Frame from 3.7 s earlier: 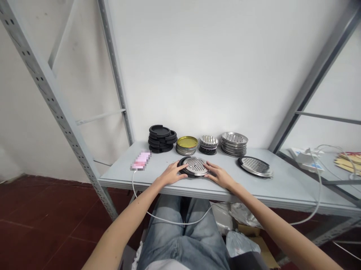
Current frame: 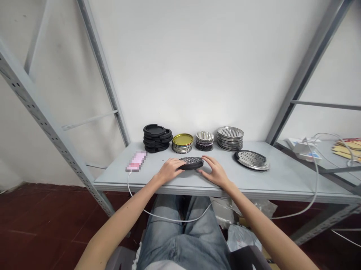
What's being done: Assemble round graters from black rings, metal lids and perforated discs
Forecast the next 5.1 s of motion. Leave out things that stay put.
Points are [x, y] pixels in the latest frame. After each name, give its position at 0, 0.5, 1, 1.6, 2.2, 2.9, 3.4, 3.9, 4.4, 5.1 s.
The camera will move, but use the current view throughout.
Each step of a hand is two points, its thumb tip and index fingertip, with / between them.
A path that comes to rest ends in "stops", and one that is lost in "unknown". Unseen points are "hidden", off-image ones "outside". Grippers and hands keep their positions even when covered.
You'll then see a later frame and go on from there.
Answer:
round grater with black ring: [191, 163] [191, 164] [188, 163] [235, 146] [260, 149] [254, 156] stops
left hand: [184, 170]/[187, 164] [189, 175]/[189, 163] [184, 172]/[184, 163] [180, 166]/[180, 165] [180, 167]/[181, 167] [179, 167]/[180, 162] [180, 169]/[180, 167] [179, 169]/[180, 168] [180, 169]/[180, 169] [186, 165]/[184, 160]
right hand: [201, 170]/[200, 157] [200, 171]/[198, 162] [195, 171]/[188, 164] [244, 153]/[245, 145] [261, 155]/[258, 149] [252, 165]/[251, 158] [250, 161]/[249, 156] [248, 161]/[247, 156] [237, 160]/[235, 153] [195, 164]/[194, 161]

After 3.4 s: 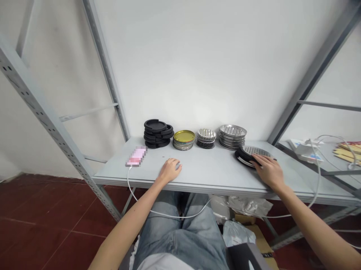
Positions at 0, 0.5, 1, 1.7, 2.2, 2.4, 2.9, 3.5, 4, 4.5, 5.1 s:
gold metal lid: [184, 136] [184, 136] [184, 136] [184, 136] [184, 136] [184, 136] [184, 136] [184, 131] [195, 156] [189, 157] [189, 158]
left hand: [181, 165]/[181, 163] [180, 165]/[181, 165] [181, 165]/[181, 165] [187, 161]/[185, 157] [187, 163]/[185, 158] [186, 162]/[185, 158] [185, 161]/[185, 158] [182, 158]/[183, 156] [179, 153]/[180, 152] [180, 160]/[183, 157] [180, 159]/[184, 159]
right hand: [252, 160]/[251, 155] [250, 160]/[249, 155] [239, 159]/[237, 151] [196, 161]/[195, 158] [195, 160]/[195, 156] [195, 148]/[191, 141] [190, 141]/[187, 140] [190, 135]/[190, 136] [199, 164]/[198, 163] [193, 166]/[192, 165] [212, 142]/[210, 137]

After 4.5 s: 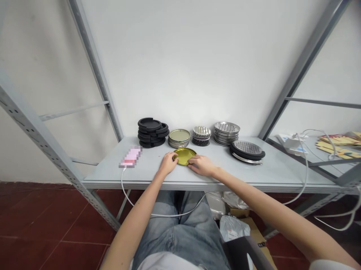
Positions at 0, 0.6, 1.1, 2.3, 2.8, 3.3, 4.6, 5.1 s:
small perforated metal disc: [202, 130] [202, 130] [201, 131] [201, 130] [199, 130] [197, 128] [196, 155] [191, 158]
left hand: [177, 159]/[179, 156] [176, 158]/[180, 158] [179, 159]/[180, 158] [186, 167]/[183, 158] [187, 167]/[183, 158] [186, 166]/[183, 156] [179, 161]/[182, 155] [178, 161]/[183, 158]
right hand: [190, 165]/[188, 163] [208, 140]/[205, 135] [205, 137]/[203, 132] [205, 131]/[203, 131] [206, 131]/[204, 130] [206, 134]/[204, 133] [205, 155]/[204, 153] [201, 159]/[200, 151]

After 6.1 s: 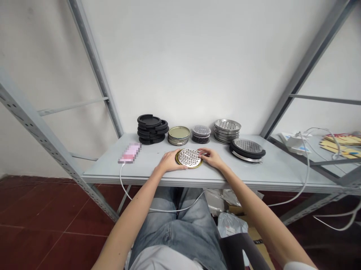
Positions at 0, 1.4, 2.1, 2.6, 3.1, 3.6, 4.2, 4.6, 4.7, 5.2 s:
right hand: [198, 156]/[197, 151] [198, 157]/[195, 154] [197, 157]/[194, 156] [195, 161]/[194, 156] [199, 155]/[194, 156] [199, 152]/[194, 156] [191, 147]/[188, 153] stops

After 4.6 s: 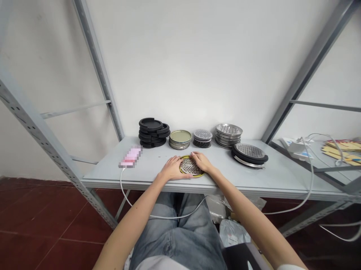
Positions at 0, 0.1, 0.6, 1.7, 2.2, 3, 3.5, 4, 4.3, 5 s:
left hand: [191, 178]/[185, 159] [191, 178]/[185, 159] [191, 177]/[184, 160] [190, 171]/[186, 154] stops

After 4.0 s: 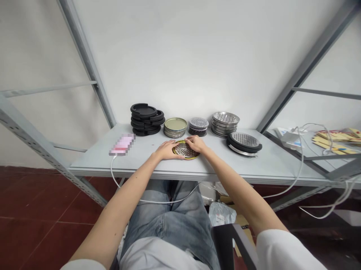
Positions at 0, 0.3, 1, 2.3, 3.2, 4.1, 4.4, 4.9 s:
rimmed perforated silver lid: [226, 118] [226, 118] [226, 118] [226, 118] [226, 118] [226, 116] [225, 116] [227, 110]
right hand: [185, 139]/[186, 145] [183, 139]/[185, 143] [189, 137]/[188, 142] [188, 158]/[189, 139] [209, 128]/[212, 123] [219, 121]/[220, 123] [225, 121]/[221, 118] [232, 113]/[227, 113]

